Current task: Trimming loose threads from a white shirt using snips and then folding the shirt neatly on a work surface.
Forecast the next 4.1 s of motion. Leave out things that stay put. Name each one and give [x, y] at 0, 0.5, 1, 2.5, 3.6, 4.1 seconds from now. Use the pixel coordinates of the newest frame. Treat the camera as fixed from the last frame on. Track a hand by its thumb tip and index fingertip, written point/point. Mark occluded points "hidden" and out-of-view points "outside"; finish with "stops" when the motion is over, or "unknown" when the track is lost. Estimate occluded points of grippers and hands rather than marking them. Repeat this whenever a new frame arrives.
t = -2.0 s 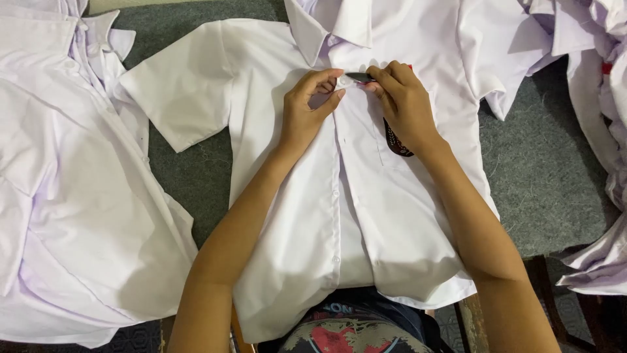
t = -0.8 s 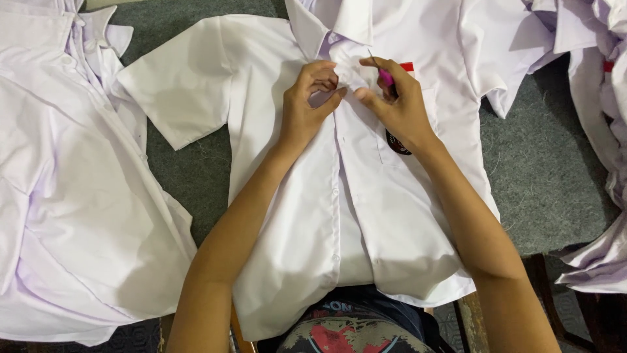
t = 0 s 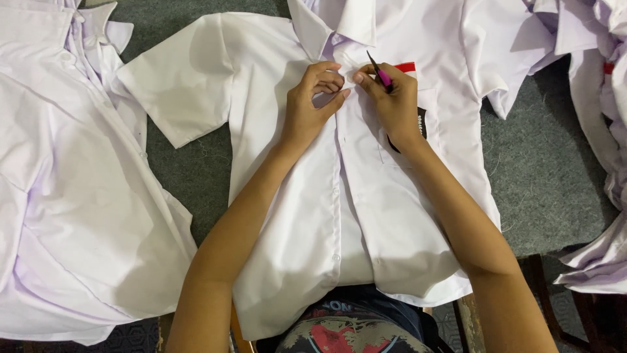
black and pink thread snips: [383, 77] [386, 77] [380, 79] [377, 84] [386, 99] [398, 78]
left hand: [347, 92]/[338, 69] [344, 83]/[341, 64] [348, 89]/[328, 64] [350, 91]/[327, 69] [352, 92]/[347, 81] [355, 93]/[350, 83]
right hand: [357, 75]/[357, 81] [372, 78]/[376, 63] [367, 84]/[379, 67] [371, 88]/[377, 83] [358, 94]/[359, 86] [372, 77]/[380, 96]

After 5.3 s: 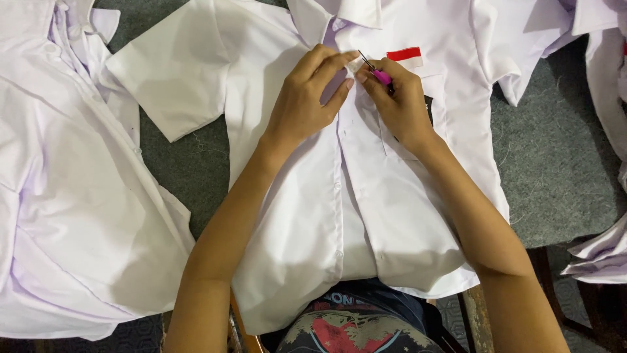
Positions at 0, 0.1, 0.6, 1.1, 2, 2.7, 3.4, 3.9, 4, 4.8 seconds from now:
white short-sleeved shirt with badge: [353, 143] [351, 143] [352, 140] [352, 139] [351, 140] [349, 140] [349, 141] [351, 144] [352, 145] [358, 169]
black and pink thread snips: [381, 76] [381, 76] [388, 74] [382, 72] [376, 74] [374, 73] [388, 66] [396, 63] [399, 61] [507, 124]
left hand: [350, 78]/[356, 55] [353, 77]/[353, 62] [345, 74]/[343, 61] [344, 74]/[343, 59] [345, 75]/[343, 61] [346, 78]/[344, 66] [346, 77]/[343, 68] [344, 77]/[350, 43] [350, 84]/[359, 62] [415, 262]/[429, 200]
right hand: [361, 75]/[371, 90] [363, 75]/[362, 82] [366, 86]/[371, 62] [371, 83]/[383, 60] [371, 83]/[378, 65] [371, 83]/[374, 64] [381, 71]/[385, 64] [386, 71]/[392, 58] [381, 70]/[390, 53] [485, 131]/[500, 106]

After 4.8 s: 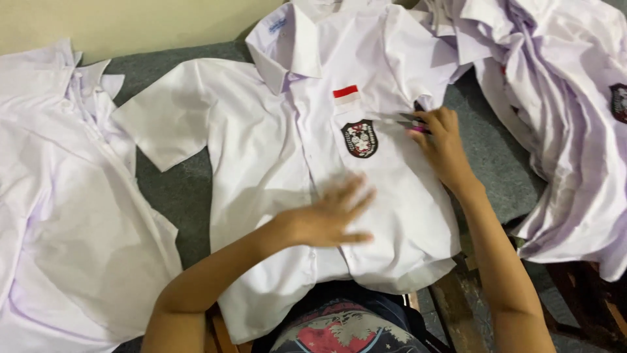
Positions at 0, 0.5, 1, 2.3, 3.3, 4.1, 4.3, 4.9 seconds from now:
white short-sleeved shirt with badge: [315, 172] [327, 176] [322, 170] [309, 153] [308, 151] [308, 152] [309, 150] [307, 147]
black and pink thread snips: [421, 126] [482, 152] [469, 147] stops
left hand: [370, 241]/[376, 192] [367, 288]/[381, 247] [244, 86]/[237, 63] [302, 145]/[298, 141] [299, 138]/[296, 136] stops
right hand: [407, 134]/[414, 114] [460, 146]/[467, 131] [338, 50]/[336, 29] [304, 150]/[311, 140] [304, 144]/[314, 144] [305, 143]/[312, 143] [306, 139]/[307, 140] [304, 137]/[301, 136]

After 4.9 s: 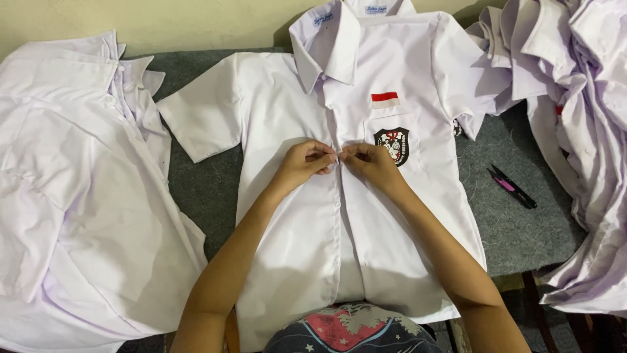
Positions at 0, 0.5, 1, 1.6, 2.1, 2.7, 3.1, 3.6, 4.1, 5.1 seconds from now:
left hand: [334, 157]/[333, 152] [335, 156]/[333, 153] [335, 156]/[334, 152] [336, 152]/[336, 149] [336, 138]/[342, 148] [339, 145]/[338, 150] [336, 145]/[337, 149] [343, 154]/[340, 147] [341, 154]/[340, 149] [327, 148]/[334, 143]
right hand: [342, 159]/[339, 156] [344, 158]/[342, 152] [341, 159]/[341, 152] [342, 167]/[338, 154] [342, 167]/[337, 152] [346, 163]/[341, 158] [347, 157]/[346, 153] [346, 160]/[352, 157] [346, 153]/[348, 150] [341, 157]/[349, 152]

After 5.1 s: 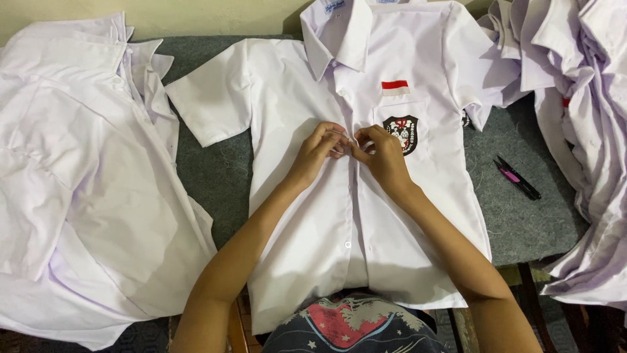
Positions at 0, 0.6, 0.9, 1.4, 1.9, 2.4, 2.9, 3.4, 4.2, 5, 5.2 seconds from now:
left hand: [337, 135]/[344, 130] [344, 138]/[344, 133] [346, 140]/[349, 135] [347, 136]/[345, 137] [346, 135]/[341, 141] [347, 138]/[344, 133] [351, 138]/[338, 155] [347, 141]/[340, 152] [346, 142]/[338, 154] [347, 142]/[342, 150] [347, 143]/[343, 150]
right hand: [350, 145]/[357, 140] [351, 143]/[357, 141] [350, 144]/[351, 142] [352, 147]/[348, 144] [361, 136]/[357, 141] [356, 146]/[356, 147] stops

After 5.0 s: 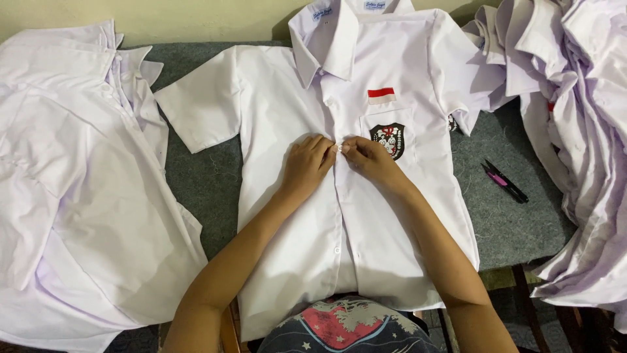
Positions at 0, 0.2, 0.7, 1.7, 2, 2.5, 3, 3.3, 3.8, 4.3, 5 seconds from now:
left hand: [336, 147]/[331, 154] [336, 147]/[332, 155] [335, 105]/[319, 118] [320, 77]/[326, 63] [344, 53]/[331, 57] [345, 52]/[333, 43] [327, 193]/[323, 195] [337, 202]/[335, 197] [339, 201]/[333, 200] [341, 198]/[336, 196] [338, 198]/[335, 194]
right hand: [345, 150]/[340, 154] [345, 152]/[343, 156] [328, 174]/[345, 175] [336, 197]/[338, 167] [334, 203]/[338, 171] [339, 202]/[338, 180] [336, 205]/[347, 200] [347, 204]/[353, 203] [349, 204]/[355, 204] [352, 195]/[353, 194] [350, 202]/[350, 197]

